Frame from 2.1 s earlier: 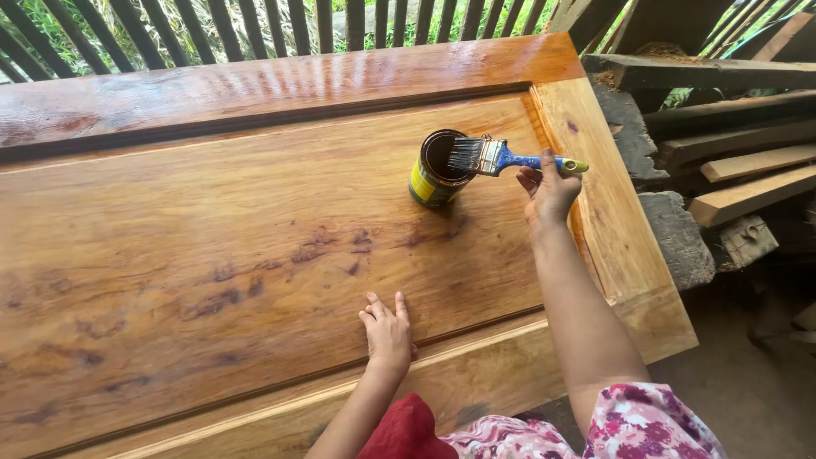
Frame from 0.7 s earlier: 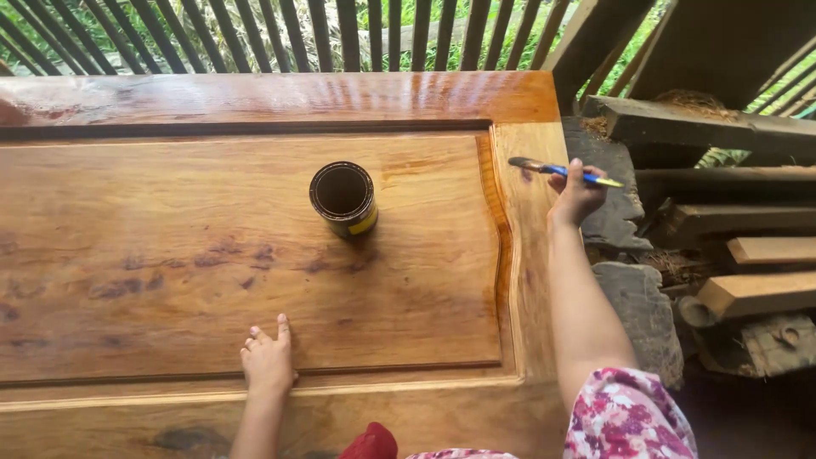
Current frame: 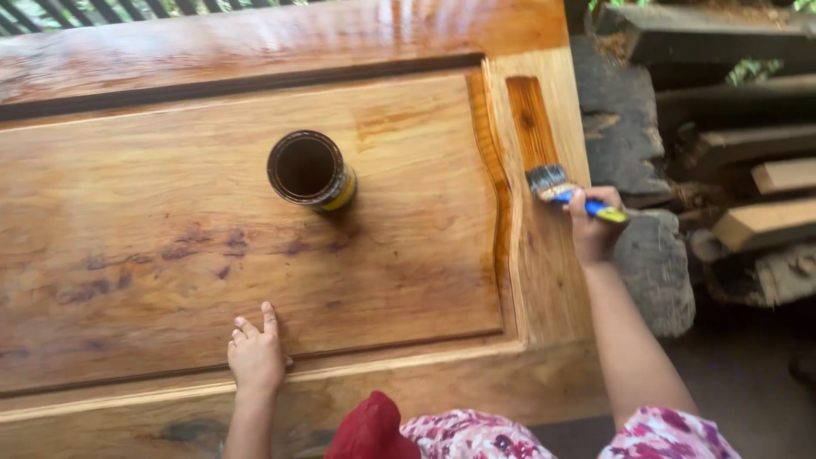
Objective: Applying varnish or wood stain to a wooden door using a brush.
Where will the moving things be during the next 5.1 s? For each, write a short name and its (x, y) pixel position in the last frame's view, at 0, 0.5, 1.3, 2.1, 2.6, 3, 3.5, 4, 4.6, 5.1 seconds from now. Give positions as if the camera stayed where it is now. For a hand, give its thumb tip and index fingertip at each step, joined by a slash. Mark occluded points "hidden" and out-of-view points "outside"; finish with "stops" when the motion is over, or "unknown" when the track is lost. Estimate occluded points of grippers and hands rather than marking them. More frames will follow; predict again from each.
paintbrush with blue and yellow handle: (570, 198) (597, 314) (511, 55) (522, 144) (537, 258) (561, 104) (551, 114) (594, 56) (582, 58) (592, 187)
left hand: (290, 360)/(265, 302) (289, 348)/(266, 289) (307, 357)/(286, 299) (298, 352)/(279, 296) (297, 349)/(278, 294) (299, 353)/(283, 294) (300, 356)/(284, 295) (274, 326)/(285, 301) (266, 333)/(279, 312) (303, 349)/(285, 290)
right hand: (578, 191)/(585, 197) (606, 298)/(610, 308) (512, 34)/(523, 45) (531, 129)/(540, 136) (542, 244)/(548, 255) (570, 92)/(578, 101) (566, 97)/(569, 107) (606, 37)/(610, 48) (597, 39)/(601, 52) (607, 173)/(614, 183)

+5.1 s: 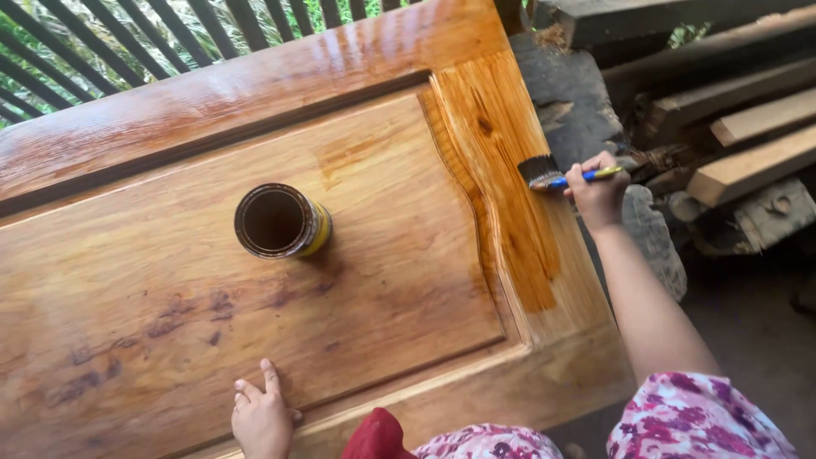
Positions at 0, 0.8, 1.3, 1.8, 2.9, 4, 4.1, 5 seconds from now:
paintbrush with blue and yellow handle: (562, 181) (554, 157) (526, 82) (552, 125) (534, 171) (622, 227) (609, 190) (595, 228)
left hand: (299, 416)/(264, 359) (306, 416)/(276, 357) (307, 420)/(275, 361) (309, 417)/(278, 358) (308, 419)/(277, 359) (298, 402)/(279, 355) (291, 395)/(276, 358) (304, 414)/(275, 355)
right hand: (574, 163)/(583, 173) (552, 136)/(557, 141) (537, 50)/(541, 63) (557, 98)/(565, 110) (543, 145)/(548, 155) (630, 210)/(636, 219) (619, 169)/(625, 180) (601, 227)/(606, 230)

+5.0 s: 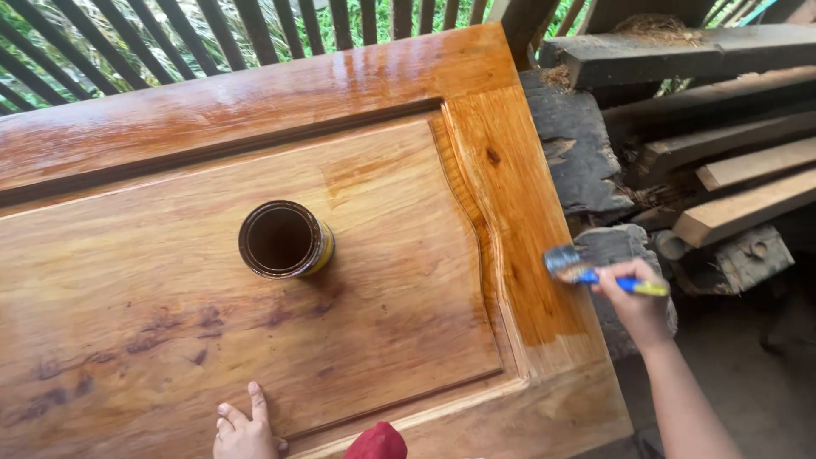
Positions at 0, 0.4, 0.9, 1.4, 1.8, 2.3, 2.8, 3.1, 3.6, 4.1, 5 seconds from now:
paintbrush with blue and yellow handle: (597, 275) (566, 226) (486, 190) (458, 124) (497, 203) (523, 276) (487, 113) (531, 214) (559, 128) (611, 117) (631, 346)
open varnish can with yellow label: (286, 240) (286, 240) (286, 240) (286, 240) (286, 240) (286, 240) (286, 240) (286, 240) (286, 240) (286, 240) (316, 269)
left hand: (280, 449)/(254, 383) (278, 456)/(250, 389) outside/(246, 399) outside/(246, 410) outside/(245, 408) (278, 458)/(250, 401) outside/(250, 401) outside/(252, 398) (284, 442)/(240, 389) (316, 297)/(241, 263) (364, 302)/(329, 268)
right hand: (603, 275)/(608, 278) (571, 215)/(577, 222) (488, 184)/(495, 184) (454, 116)/(461, 110) (489, 206)/(498, 205) (516, 266)/(527, 271) (493, 98)/(496, 108) (531, 202)/(538, 208) (565, 115)/(571, 124) (621, 91)/(619, 114) (640, 335)/(647, 354)

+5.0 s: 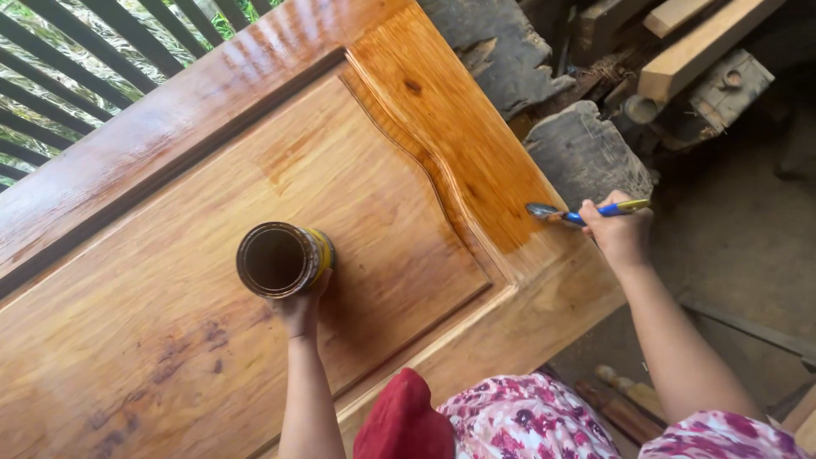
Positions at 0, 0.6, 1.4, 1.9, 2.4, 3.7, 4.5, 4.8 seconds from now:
paintbrush with blue and yellow handle: (580, 215) (592, 303) outside outside outside (519, 455) outside (547, 436)
open varnish can with yellow label: (284, 260) (363, 312) (458, 391) (458, 413) (447, 429) (479, 411) (482, 407) (489, 396)
left hand: (330, 270)/(288, 253) (402, 332)/(337, 311) (471, 421)/(421, 381) (474, 443)/(422, 399) (468, 441)/(405, 421) (485, 423)/(430, 384) (483, 412)/(433, 377) (486, 397)/(435, 365)
right hand: (584, 202)/(596, 216) (590, 295)/(603, 302) outside/(522, 447) outside outside (526, 458)/(533, 439) outside/(506, 455) (538, 450)/(545, 425)

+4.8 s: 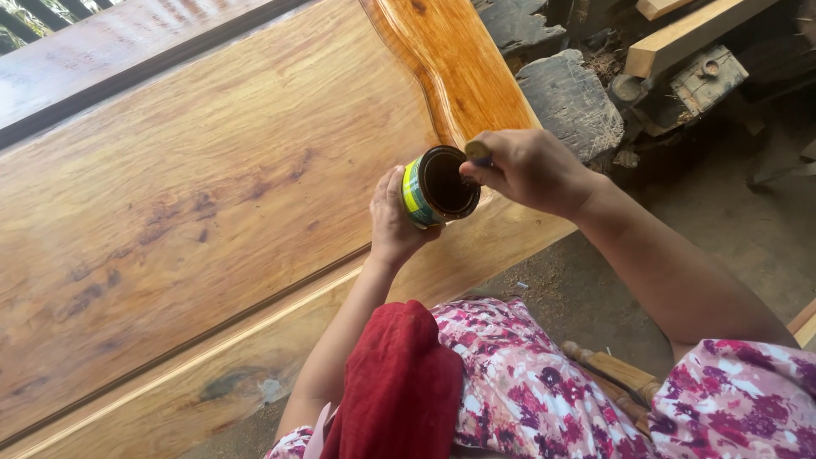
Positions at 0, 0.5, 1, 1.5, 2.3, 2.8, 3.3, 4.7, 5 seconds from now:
paintbrush with blue and yellow handle: (473, 164) (552, 117) (529, 141) (501, 145) (424, 67) (546, 110) (522, 34) (512, 65) (567, 140)
open varnish can with yellow label: (439, 187) (410, 161) (353, 184) (343, 189) (357, 178) stops
left hand: (439, 226)/(398, 168) (431, 200)/(374, 151) (385, 208)/(331, 182) (374, 217)/(319, 191) (691, 246)/(706, 217) unknown
right hand: (465, 174)/(474, 158) (574, 85)/(568, 94) (525, 126)/(529, 127) (495, 133)/(496, 135) (418, 66)/(426, 61) (537, 96)/(546, 101) (524, 20)/(530, 25) (522, 67)/(529, 61) (576, 143)/(584, 136)

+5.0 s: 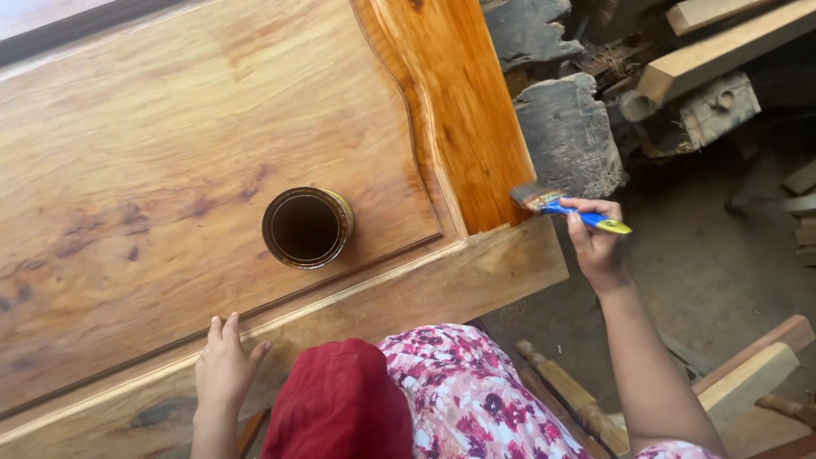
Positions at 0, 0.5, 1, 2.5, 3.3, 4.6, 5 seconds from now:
paintbrush with blue and yellow handle: (564, 208) (551, 166) outside (459, 49) (427, 15) outside outside
left hand: (269, 341)/(230, 310) (278, 343)/(240, 310) (292, 357)/(244, 323) (293, 348)/(246, 312) (297, 347)/(251, 308) (278, 348)/(269, 323) (279, 340)/(269, 316)
right hand: (572, 215)/(584, 208) (558, 151)/(560, 155) outside (458, 33)/(471, 25) (434, 5)/(440, 7) outside outside

